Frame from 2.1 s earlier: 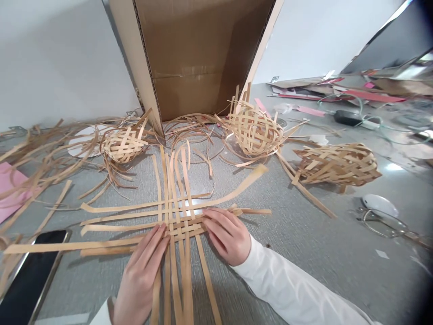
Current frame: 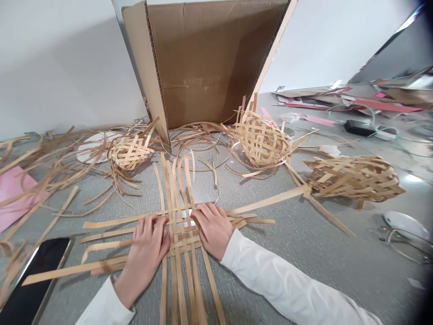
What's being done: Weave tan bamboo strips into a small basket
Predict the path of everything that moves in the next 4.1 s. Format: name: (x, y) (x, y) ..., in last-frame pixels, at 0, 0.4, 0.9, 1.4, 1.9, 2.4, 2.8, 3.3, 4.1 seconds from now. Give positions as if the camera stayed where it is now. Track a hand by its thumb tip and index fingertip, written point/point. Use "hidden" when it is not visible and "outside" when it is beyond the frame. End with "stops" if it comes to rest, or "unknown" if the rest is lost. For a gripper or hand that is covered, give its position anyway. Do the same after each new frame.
left hand: (166, 232)/(169, 223) (173, 234)/(171, 222) (175, 234)/(170, 226) (175, 235)/(169, 228) (171, 232)/(167, 215) stops
right hand: (200, 222)/(192, 219) (198, 222)/(192, 218) (195, 224)/(193, 221) (194, 223)/(194, 223) (200, 222)/(193, 207) (199, 223)/(192, 211) (200, 223)/(195, 208) (199, 225)/(191, 206) (201, 227)/(194, 218)

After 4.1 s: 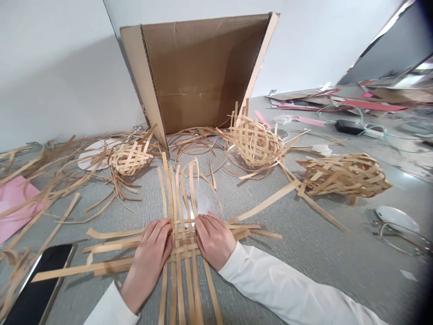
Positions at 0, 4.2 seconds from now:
flat woven bamboo strip base: (184, 240) (204, 257)
left hand: (168, 236)/(175, 232) (182, 317)/(197, 294)
right hand: (201, 228)/(193, 220) (222, 305)/(217, 297)

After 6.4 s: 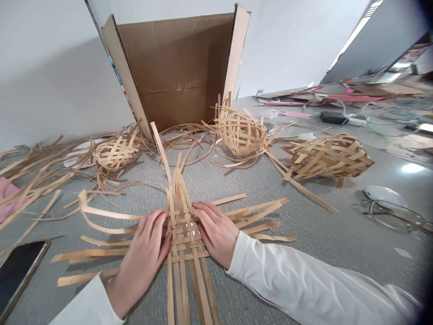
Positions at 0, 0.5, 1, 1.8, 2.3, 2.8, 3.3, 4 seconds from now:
left hand: (169, 233)/(171, 216) (168, 233)/(175, 218) (168, 233)/(177, 220) (190, 271)/(188, 221) (195, 272)/(193, 218) unknown
right hand: (201, 224)/(190, 216) (198, 226)/(187, 217) (198, 227)/(189, 221) (198, 213)/(188, 195) (184, 205)/(185, 202) (186, 200)/(188, 202) (186, 198)/(186, 194) (176, 201)/(179, 198)

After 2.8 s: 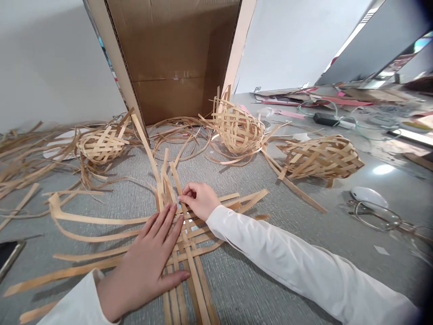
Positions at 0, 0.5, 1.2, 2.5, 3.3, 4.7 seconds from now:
right hand: (179, 197)/(182, 199) (180, 195)/(180, 191) (169, 198)/(172, 195) (170, 190)/(170, 193) (172, 177)/(170, 181) (188, 280)/(187, 279)

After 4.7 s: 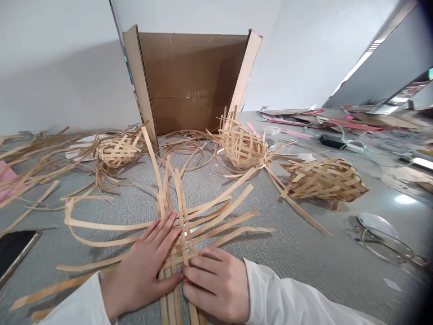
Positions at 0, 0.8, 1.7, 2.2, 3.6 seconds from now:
left hand: (178, 266)/(183, 228) (181, 270)/(184, 228) (180, 307)/(186, 227) (182, 287)/(184, 227) (181, 279)/(181, 223)
right hand: (186, 285)/(185, 284) (201, 296)/(197, 290) (201, 321)/(198, 314) (194, 277)/(178, 276) outside

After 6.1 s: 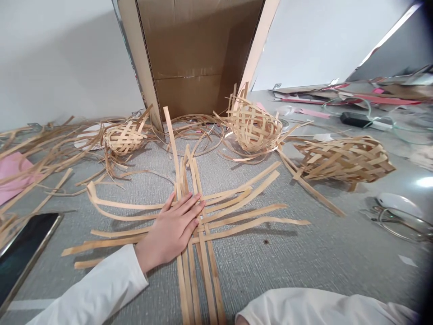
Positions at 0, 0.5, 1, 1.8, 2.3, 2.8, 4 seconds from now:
flat woven bamboo strip base: hidden (191, 218) (193, 222) (188, 225) (187, 225) (187, 229) (188, 228)

